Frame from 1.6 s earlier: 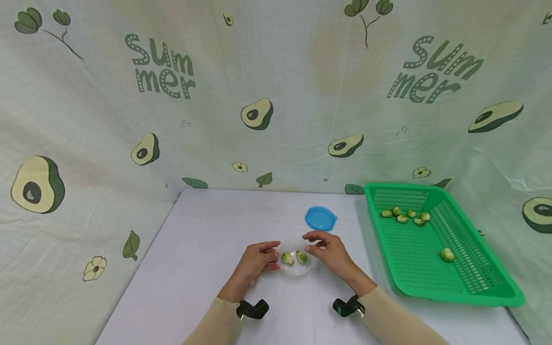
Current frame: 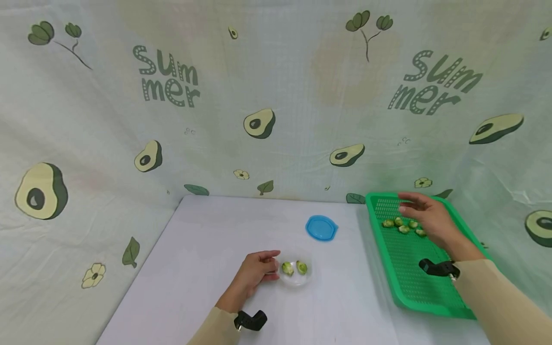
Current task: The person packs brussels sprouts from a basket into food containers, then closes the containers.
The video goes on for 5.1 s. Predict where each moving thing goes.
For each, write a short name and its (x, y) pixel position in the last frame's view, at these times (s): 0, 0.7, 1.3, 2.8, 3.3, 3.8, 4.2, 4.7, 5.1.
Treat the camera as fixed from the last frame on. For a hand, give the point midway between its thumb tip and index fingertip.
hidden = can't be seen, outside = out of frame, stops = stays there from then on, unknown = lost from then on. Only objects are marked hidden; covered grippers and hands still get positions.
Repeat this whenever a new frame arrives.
small green brussels sprout: (404, 229) (404, 229) (404, 229) (404, 229) (403, 232) (402, 229) (400, 224) (400, 219) (399, 215)
right hand: (405, 203) (408, 212) (412, 219) (412, 232) (409, 236) (408, 231) (405, 225) (407, 221) (407, 216)

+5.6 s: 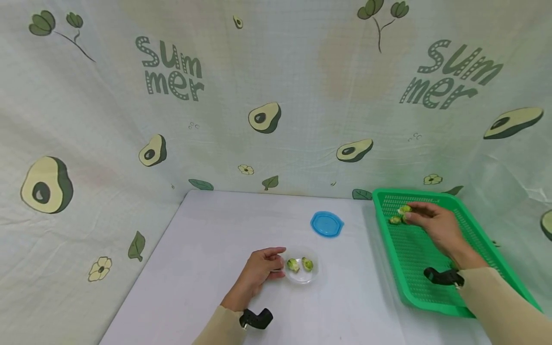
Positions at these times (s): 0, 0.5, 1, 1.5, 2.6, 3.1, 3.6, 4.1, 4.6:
small green brussels sprout: (404, 210) (393, 209) (383, 213) (372, 216) (340, 233) (323, 244) (312, 249) (307, 253) (306, 254)
right hand: (411, 212) (400, 212) (390, 215) (379, 218) (345, 238) (327, 248) (315, 253) (309, 258) (308, 258)

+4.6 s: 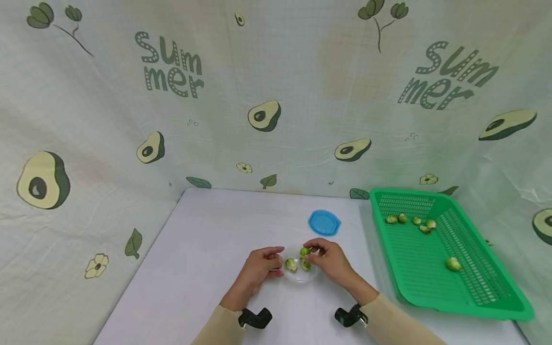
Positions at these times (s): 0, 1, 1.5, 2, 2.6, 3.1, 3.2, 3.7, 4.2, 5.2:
right hand: (306, 256) (306, 254) (306, 253) (308, 252) (310, 251) (312, 249) (313, 247) (336, 232) (387, 208) (406, 202)

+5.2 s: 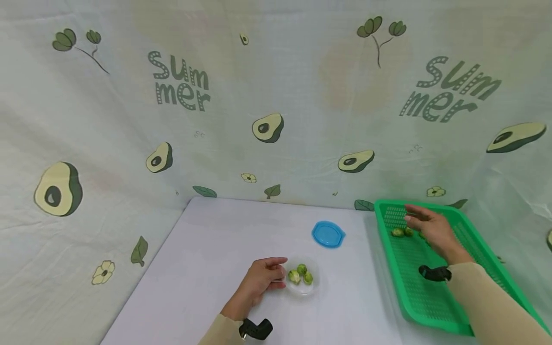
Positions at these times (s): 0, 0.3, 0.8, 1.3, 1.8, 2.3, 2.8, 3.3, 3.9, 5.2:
right hand: (411, 213) (407, 217) (404, 220) (404, 229) (404, 235) (401, 237) (401, 236) (401, 241) (398, 243) (402, 231)

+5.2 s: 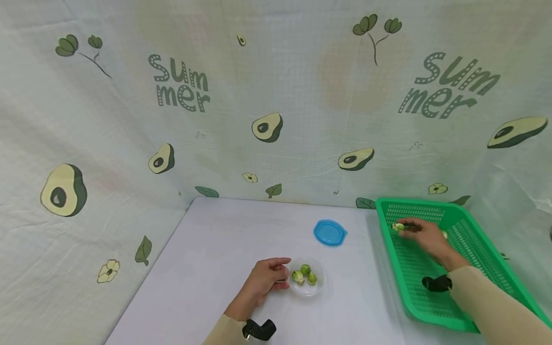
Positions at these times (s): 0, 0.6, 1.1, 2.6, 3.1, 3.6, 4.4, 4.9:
pale green brussels sprout: (398, 226) (398, 222) (398, 220) (357, 230) (339, 241) (318, 260) (302, 274) (300, 279)
right hand: (403, 229) (404, 225) (403, 223) (362, 233) (344, 246) (322, 265) (305, 280) (303, 285)

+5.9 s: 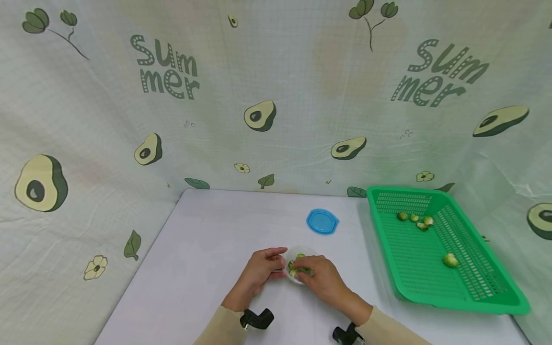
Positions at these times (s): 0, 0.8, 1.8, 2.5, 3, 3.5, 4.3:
pale green brussels sprout: (294, 272) (306, 278) stops
right hand: (296, 276) (298, 267) (324, 244) (368, 217) (385, 206) (406, 199) (415, 200)

